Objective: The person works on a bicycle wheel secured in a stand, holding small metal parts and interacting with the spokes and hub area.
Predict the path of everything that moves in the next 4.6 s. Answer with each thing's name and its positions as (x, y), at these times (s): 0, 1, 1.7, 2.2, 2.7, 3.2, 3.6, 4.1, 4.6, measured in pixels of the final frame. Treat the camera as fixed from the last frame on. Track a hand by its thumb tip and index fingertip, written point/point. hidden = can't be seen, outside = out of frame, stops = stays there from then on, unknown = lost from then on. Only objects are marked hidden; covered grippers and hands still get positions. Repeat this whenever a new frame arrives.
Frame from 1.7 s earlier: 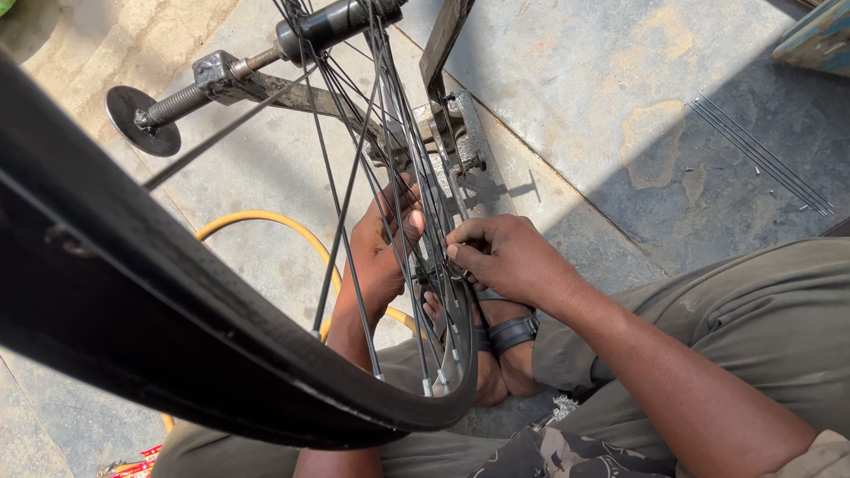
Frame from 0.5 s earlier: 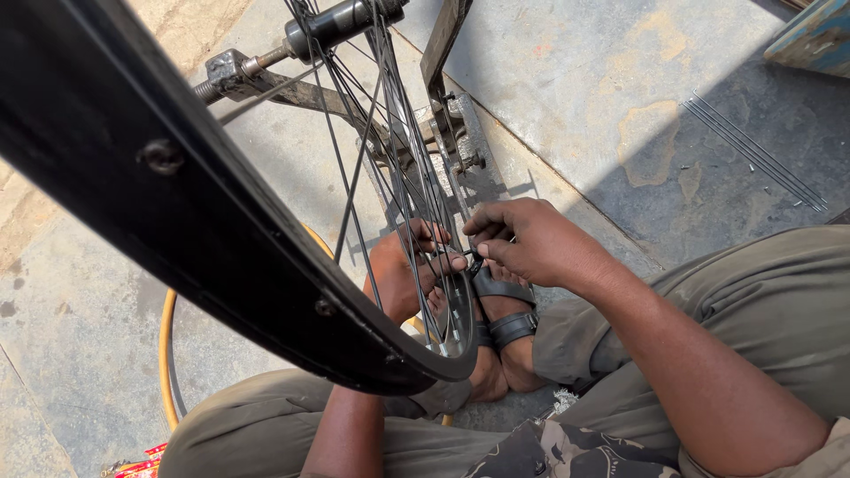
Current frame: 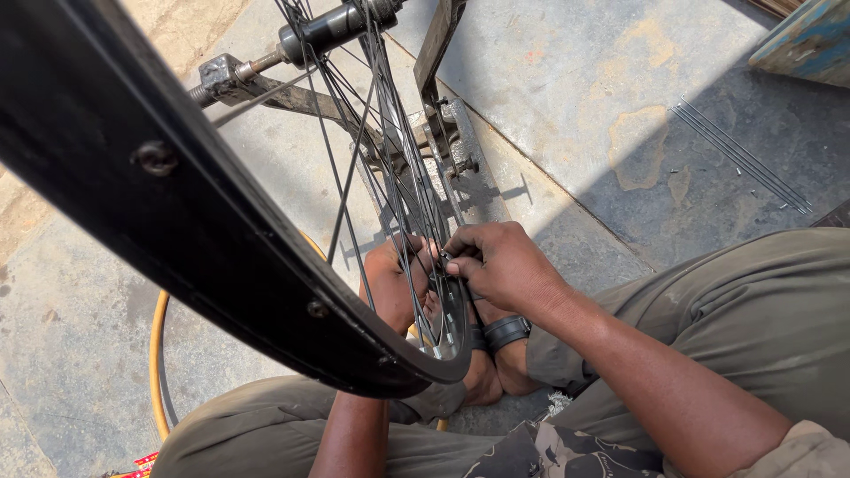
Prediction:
round metal spoke wrench: (442, 259) (431, 289) (445, 293) (446, 288) (365, 267) (425, 262) (428, 278) (439, 279) (440, 283)
left hand: (434, 249)/(430, 254) (425, 288)/(424, 272) (445, 299)/(448, 269) (451, 293)/(431, 282) (374, 278)/(357, 257) (417, 261)/(416, 244) (435, 275)/(433, 258) (435, 283)/(440, 257) (444, 283)/(430, 271)
right hand: (452, 265)/(455, 254) (470, 290)/(458, 265) (473, 290)/(467, 272) (470, 289)/(460, 260) (468, 298)/(457, 265) (476, 324)/(461, 274) (477, 322)/(466, 274) (475, 320)/(465, 273) (475, 326)/(466, 282)

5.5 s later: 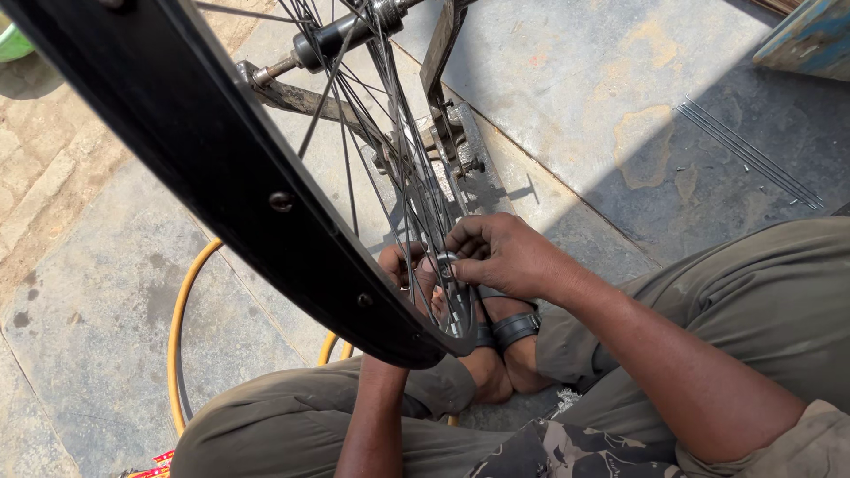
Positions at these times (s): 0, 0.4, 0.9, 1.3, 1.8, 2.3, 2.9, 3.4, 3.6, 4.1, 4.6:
black spoked bicycle wheel: (345, 35) (349, 33) (350, 39) (353, 38) (348, 37) (354, 34) (365, 41) (351, 39) (353, 36) stops
round metal spoke wrench: (445, 266) (450, 250) (460, 242) (531, 172) (536, 170) (543, 176) (550, 182) (544, 183) stops
left hand: (431, 261)/(421, 249) (398, 276)/(391, 270) (322, 361)/(302, 312) (392, 319)/(341, 278) (451, 339)/(441, 330) (402, 344)/(408, 322) (368, 345)/(281, 297) (461, 357)/(450, 335) (454, 360)/(444, 336) (425, 343)/(411, 324) (421, 339)/(410, 327)
right hand: (453, 271)/(453, 255) (455, 257)/(451, 239) (458, 241)/(456, 228) (531, 174)/(528, 167) (539, 170)/(532, 162) (544, 182)/(537, 157) (545, 166)/(544, 155) (544, 165)/(542, 159) stops

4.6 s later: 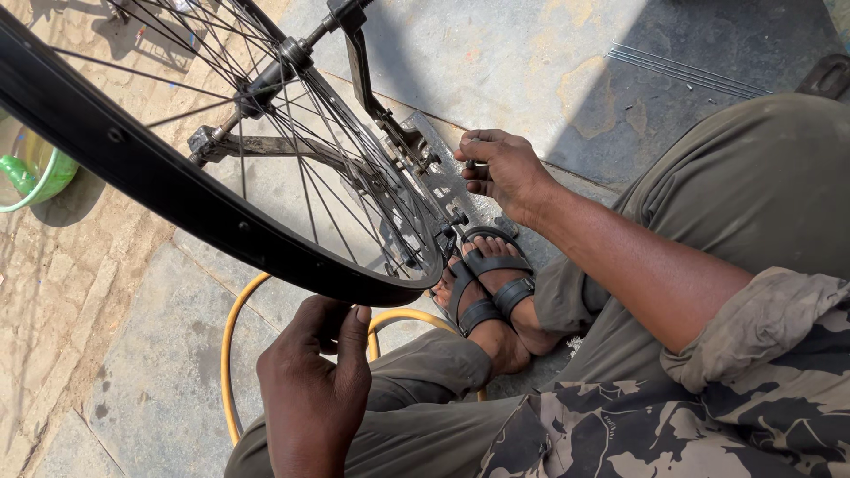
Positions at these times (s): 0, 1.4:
left hand: (359, 307)/(353, 301) (459, 353)/(433, 330)

